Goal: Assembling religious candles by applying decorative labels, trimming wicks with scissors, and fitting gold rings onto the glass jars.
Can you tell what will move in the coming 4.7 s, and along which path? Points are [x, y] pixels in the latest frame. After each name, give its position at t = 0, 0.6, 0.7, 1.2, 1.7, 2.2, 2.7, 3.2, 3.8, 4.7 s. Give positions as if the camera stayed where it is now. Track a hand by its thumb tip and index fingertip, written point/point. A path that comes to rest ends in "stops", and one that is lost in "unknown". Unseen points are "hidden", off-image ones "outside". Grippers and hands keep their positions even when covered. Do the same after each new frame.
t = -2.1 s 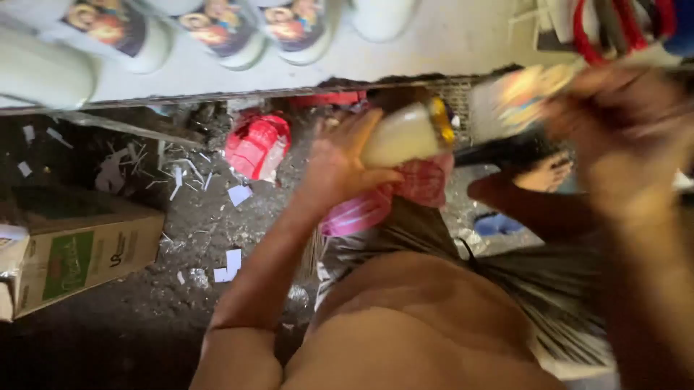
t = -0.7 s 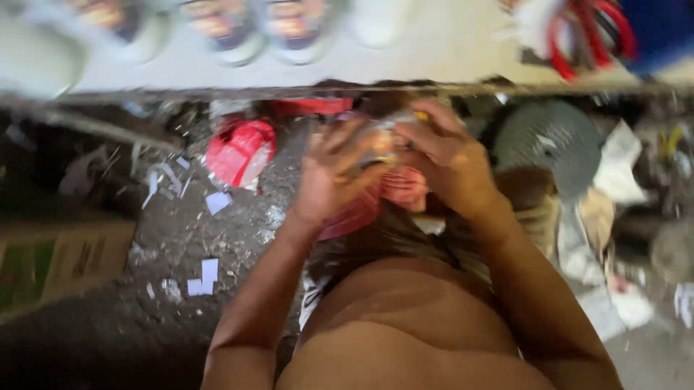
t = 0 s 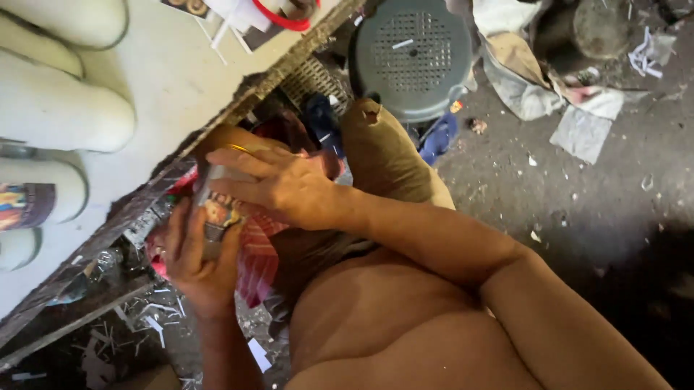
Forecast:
glass candle with gold rim: [222, 195] [217, 210] [215, 210] [212, 210] [211, 210] [209, 207] [209, 207] [213, 200] [214, 191] [211, 199]
left hand: [239, 224]/[203, 206] [236, 225]/[202, 211] [235, 225]/[200, 211] [234, 227]/[197, 213] [233, 227]/[196, 212] [229, 230]/[190, 217] [228, 231]/[192, 216] [229, 228]/[187, 211] [228, 224]/[182, 204] [233, 222]/[195, 210]
right hand: [230, 204]/[213, 190] [238, 213]/[215, 196] [234, 213]/[213, 194] [225, 216]/[206, 197] [221, 210]/[203, 195] [245, 202]/[212, 163] [248, 206]/[215, 189] outside outside [279, 145]/[269, 108]

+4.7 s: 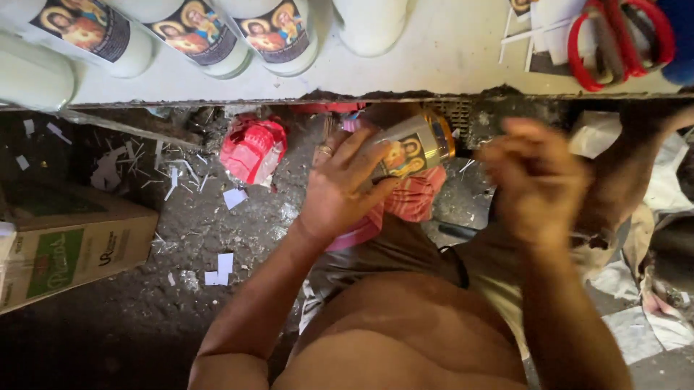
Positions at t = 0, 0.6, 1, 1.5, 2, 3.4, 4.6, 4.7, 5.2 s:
glass candle with gold rim: [403, 149] [407, 152] [411, 154] [410, 145] [403, 137] [418, 142] [424, 148] [416, 145] [408, 145]
religious picture label: [400, 157] [413, 170] [413, 167] [405, 154] [396, 140] [408, 148] [415, 155] [412, 153] [403, 153]
left hand: [395, 179]/[389, 147] [408, 189]/[402, 165] [410, 189]/[401, 160] [399, 174]/[391, 145] [391, 163]/[382, 127] [400, 172]/[390, 136] [402, 162]/[407, 152] [409, 172]/[407, 161] [390, 150]/[387, 156]
right hand: [482, 153]/[511, 121] [435, 149]/[449, 147] [428, 140]/[446, 148] [420, 168]/[449, 165] [434, 158]/[455, 146] outside [489, 153]/[521, 103] [453, 155]/[475, 109] [392, 185]/[405, 159]

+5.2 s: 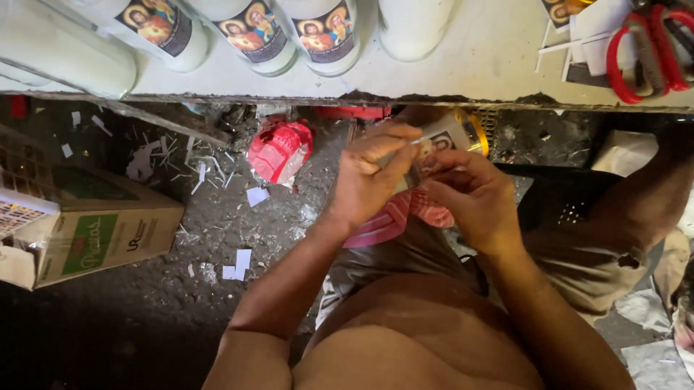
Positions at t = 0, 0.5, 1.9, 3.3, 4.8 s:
glass candle with gold rim: [439, 143] [435, 154] [543, 125] outside outside
religious picture label: [434, 151] [435, 157] hidden outside outside
plain white glass candle: [414, 26] [414, 26] [414, 26] [514, 25] outside
red-handled scissors: [644, 46] [644, 46] [644, 46] [652, 19] outside
wooden wick-holder sticks: outside outside outside outside [438, 152]
left hand: [422, 147]/[418, 153] [405, 133]/[413, 138] [438, 56]/outside [552, 91]/outside [542, 60]/outside
right hand: [419, 183]/[434, 158] [423, 186]/[440, 186] [539, 165]/[630, 91] [644, 63]/[670, 28] outside

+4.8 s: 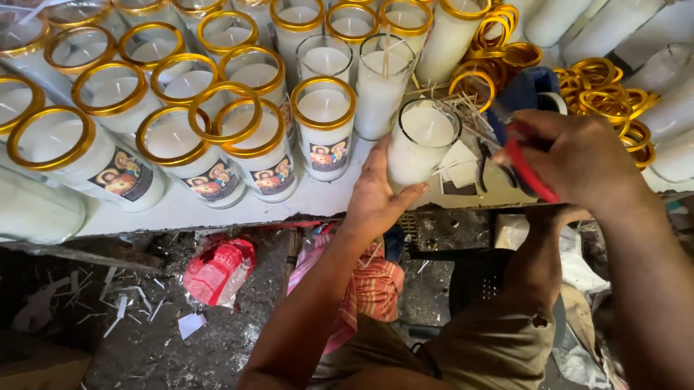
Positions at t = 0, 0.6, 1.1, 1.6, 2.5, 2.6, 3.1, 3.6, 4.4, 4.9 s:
red-handled scissors: [510, 146] [488, 160] [491, 172] stops
gold ring: [592, 171] [592, 171] [590, 167] [599, 162] [465, 111] [432, 118] [424, 124] [431, 128] stops
left hand: [423, 188]/[389, 131] [436, 185]/[399, 131] [434, 184]/[399, 130] [432, 183]/[398, 129] [428, 170]/[383, 111] [438, 164]/[390, 94] [435, 161]/[407, 103] [432, 177]/[385, 106] [632, 251]/[636, 199] [586, 246]/[581, 209]
right hand: [500, 156]/[501, 139] [476, 169]/[492, 156] [579, 185]/[580, 174] [582, 180]/[600, 183] [474, 148]/[472, 133] [445, 148]/[440, 136] [445, 145]/[436, 140] [539, 157]/[560, 123] outside [576, 170]/[586, 154]

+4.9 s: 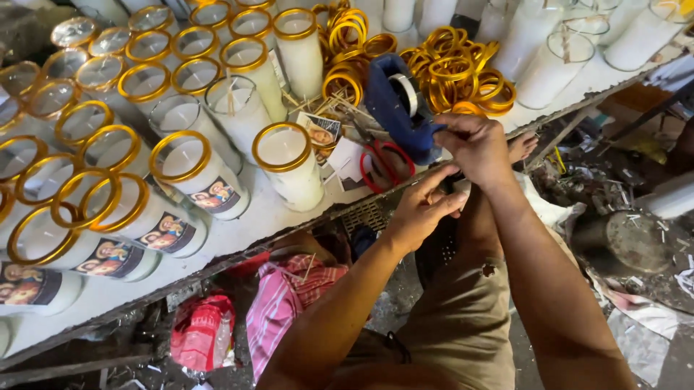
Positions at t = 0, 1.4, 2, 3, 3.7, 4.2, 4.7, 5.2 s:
plain white glass candle: [288, 166] [288, 166] [290, 156] [279, 185] [276, 185] [294, 175] stops
gold ring: [282, 147] [282, 147] [284, 143] [274, 171] [275, 170] [288, 160] stops
left hand: [463, 197]/[453, 166] [239, 168]/[240, 160] [328, 160]/[246, 130] [302, 206]/[260, 136] [294, 224]/[265, 135] [305, 201]/[263, 138] [289, 194]/[247, 132] [430, 227]/[424, 179]
right hand: [431, 136]/[432, 121] [369, 191]/[365, 173] [354, 226]/[352, 207] [316, 201]/[307, 194] [302, 166]/[305, 141] [322, 158]/[313, 130] [334, 169]/[333, 125] [458, 101]/[465, 69]

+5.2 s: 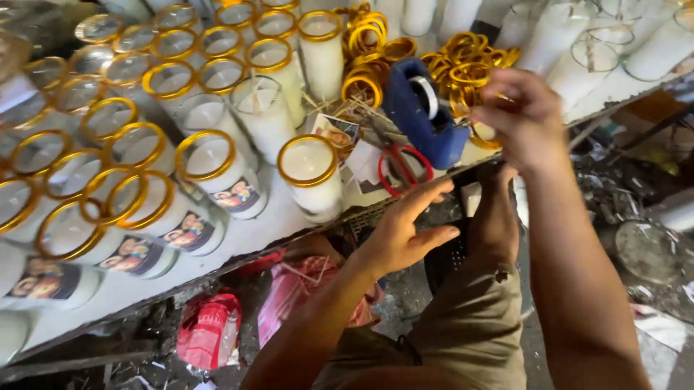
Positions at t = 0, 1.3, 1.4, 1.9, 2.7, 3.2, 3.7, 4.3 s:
gold ring: [307, 160] [307, 160] [307, 160] [307, 160] [298, 166] [314, 162] [302, 173] [296, 171]
left hand: [454, 232]/[449, 184] [438, 215]/[425, 177] [424, 204]/[416, 182] [252, 204]/[261, 201] [304, 211]/[293, 180] [328, 194]/[306, 179] [335, 197]/[263, 155] [319, 214]/[276, 147]
right hand: [482, 106]/[491, 75] [448, 175]/[442, 137] [426, 195]/[418, 157] [388, 241]/[385, 202] [374, 239]/[368, 205] [353, 163]/[352, 146] [331, 218]/[329, 201] [317, 183]/[312, 147]

